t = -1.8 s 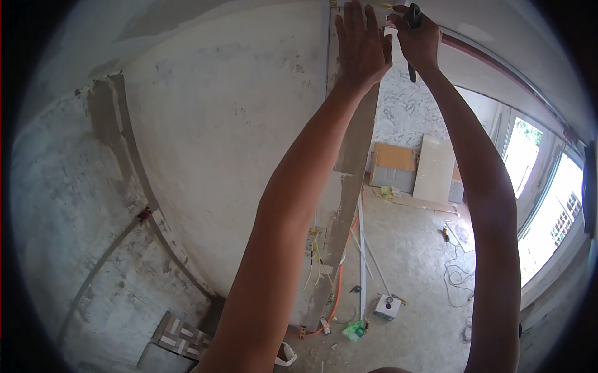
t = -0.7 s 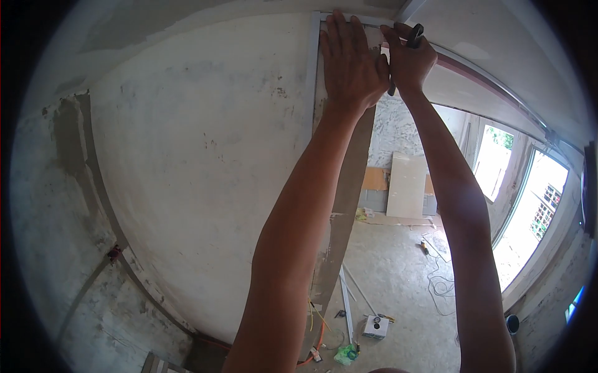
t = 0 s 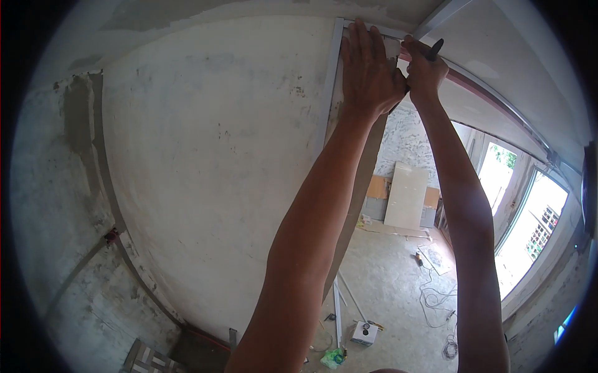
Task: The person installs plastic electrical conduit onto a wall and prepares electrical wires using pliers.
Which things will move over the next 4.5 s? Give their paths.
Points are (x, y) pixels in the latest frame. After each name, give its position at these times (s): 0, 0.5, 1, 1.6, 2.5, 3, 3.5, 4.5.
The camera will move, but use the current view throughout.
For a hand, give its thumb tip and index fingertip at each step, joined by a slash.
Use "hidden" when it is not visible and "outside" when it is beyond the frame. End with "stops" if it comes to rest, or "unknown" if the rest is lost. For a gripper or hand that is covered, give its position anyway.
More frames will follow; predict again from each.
yellow-handled pliers: (430, 56) (424, 60) (424, 66) (419, 67) (424, 68) (413, 68) (410, 61) (398, 50)
left hand: (396, 70)/(372, 30) (397, 68)/(372, 27) (399, 69)/(374, 29) (401, 69)/(382, 28) (400, 71)/(384, 28) (401, 64)/(384, 25) (397, 69)/(372, 31) (395, 65)/(358, 23)
right hand: (405, 39)/(408, 42) (402, 41)/(407, 44) (406, 42)/(409, 44) (405, 39)/(405, 44) (405, 54)/(410, 49) (402, 63)/(404, 34) (403, 55)/(397, 30) (390, 48)/(382, 26)

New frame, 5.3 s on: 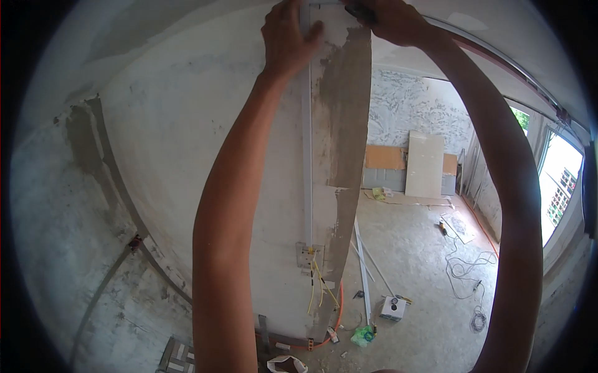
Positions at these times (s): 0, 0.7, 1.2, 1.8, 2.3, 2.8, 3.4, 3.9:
yellow-handled pliers: (366, 16) (365, 16) (369, 23) (374, 31) (391, 315) (362, 364) (385, 35) (388, 23)
short white plastic conduit cover: (327, 2) hidden hidden (334, 1) outside outside (335, 2) outside
left hand: (322, 23)/(299, 1) outside/(291, 0) (336, 25)/outside (320, 18)/outside (335, 27)/(351, 0) (328, 23)/outside (326, 23)/outside (326, 23)/outside
right hand: (355, 12)/outside (364, 23)/outside (361, 23)/outside (367, 34)/(358, 7) (379, 309)/(381, 313) (371, 369)/(372, 359) (400, 66)/(401, 28) (404, 47)/(394, 12)

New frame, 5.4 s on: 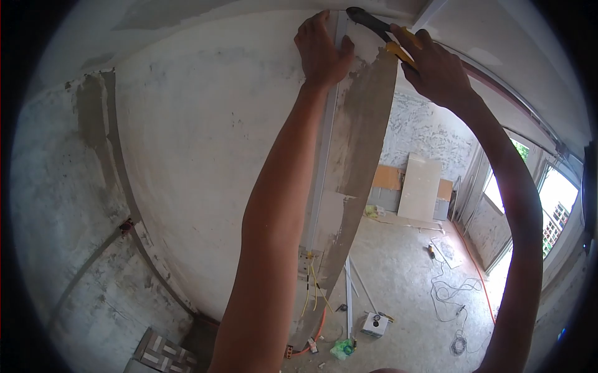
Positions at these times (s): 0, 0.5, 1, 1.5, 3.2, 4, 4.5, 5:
yellow-handled pliers: (385, 34) (404, 260) hidden hidden hidden hidden (436, 234) (426, 60)
short white plastic conduit cover: (364, 16) (379, 20) (390, 23) (401, 26) hidden hidden (393, 23) (387, 21)
left hand: (349, 39)/(327, 11) (351, 43)/(368, 19) unknown
right hand: (407, 61)/(395, 26) (414, 290)/(419, 254) unknown

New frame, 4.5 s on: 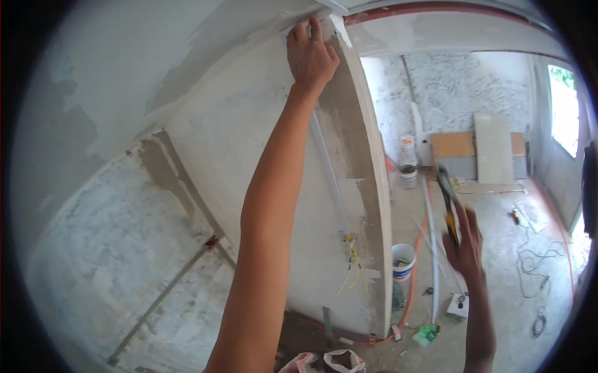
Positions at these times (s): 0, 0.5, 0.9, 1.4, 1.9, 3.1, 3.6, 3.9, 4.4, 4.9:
yellow-handled pliers: (448, 200) (351, 34) (340, 36) (432, 365) hidden outside outside outside outside outside
short white plastic conduit cover: (313, 19) (308, 21) (301, 22) hidden hidden hidden hidden hidden hidden hidden
left hand: (325, 42)/(314, 17) (322, 45)/(297, 23) (323, 44)/(301, 24) unknown
right hand: (448, 234)/(459, 201) (369, 62)/(353, 30) (371, 60)/(343, 35) outside/(431, 364) unknown

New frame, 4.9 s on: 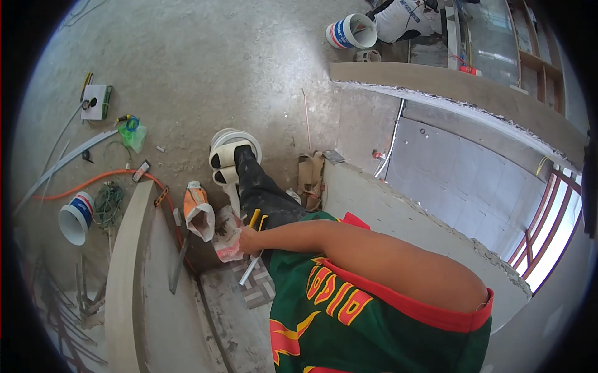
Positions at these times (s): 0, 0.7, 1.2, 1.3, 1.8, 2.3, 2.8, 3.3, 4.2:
left hand: (205, 255)/(174, 250) (208, 261)/(177, 257) (201, 261)/(170, 259) (200, 259)/(169, 256) (198, 254)/(166, 252) (194, 257)/(161, 255) (190, 261)/(156, 260) (179, 268)/(143, 270) (126, 292)/(94, 298)
right hand: (255, 253)/(251, 249) (265, 271)/(257, 259) (264, 264)/(258, 257) (263, 263)/(257, 257) (261, 259)/(256, 254) (262, 258)/(257, 254) (261, 258)/(256, 254) (264, 252)/(259, 249) (262, 250)/(257, 245)

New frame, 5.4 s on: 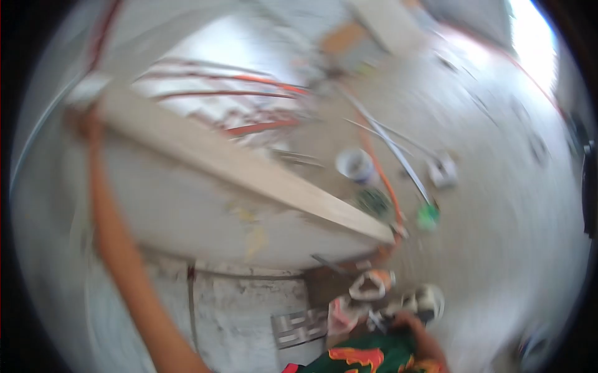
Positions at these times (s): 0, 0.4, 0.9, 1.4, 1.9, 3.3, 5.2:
yellow-handled pliers: hidden (435, 277) (382, 208) (86, 118) (74, 106) (72, 111) hidden
short white plastic conduit cover: hidden hidden (67, 115) (62, 119) (65, 119) (63, 128) hidden
left hand: (107, 92)/(82, 94) (91, 104)/(64, 122) (88, 107)/(62, 119) (90, 107)/(60, 114) (87, 108)/(61, 117) (77, 133)/(63, 139) unknown
right hand: (390, 329)/(393, 323) (429, 278)/(431, 278) (377, 212)/(377, 198) (92, 108)/(73, 117) (82, 95)/(69, 108) (78, 102)/(62, 115) unknown

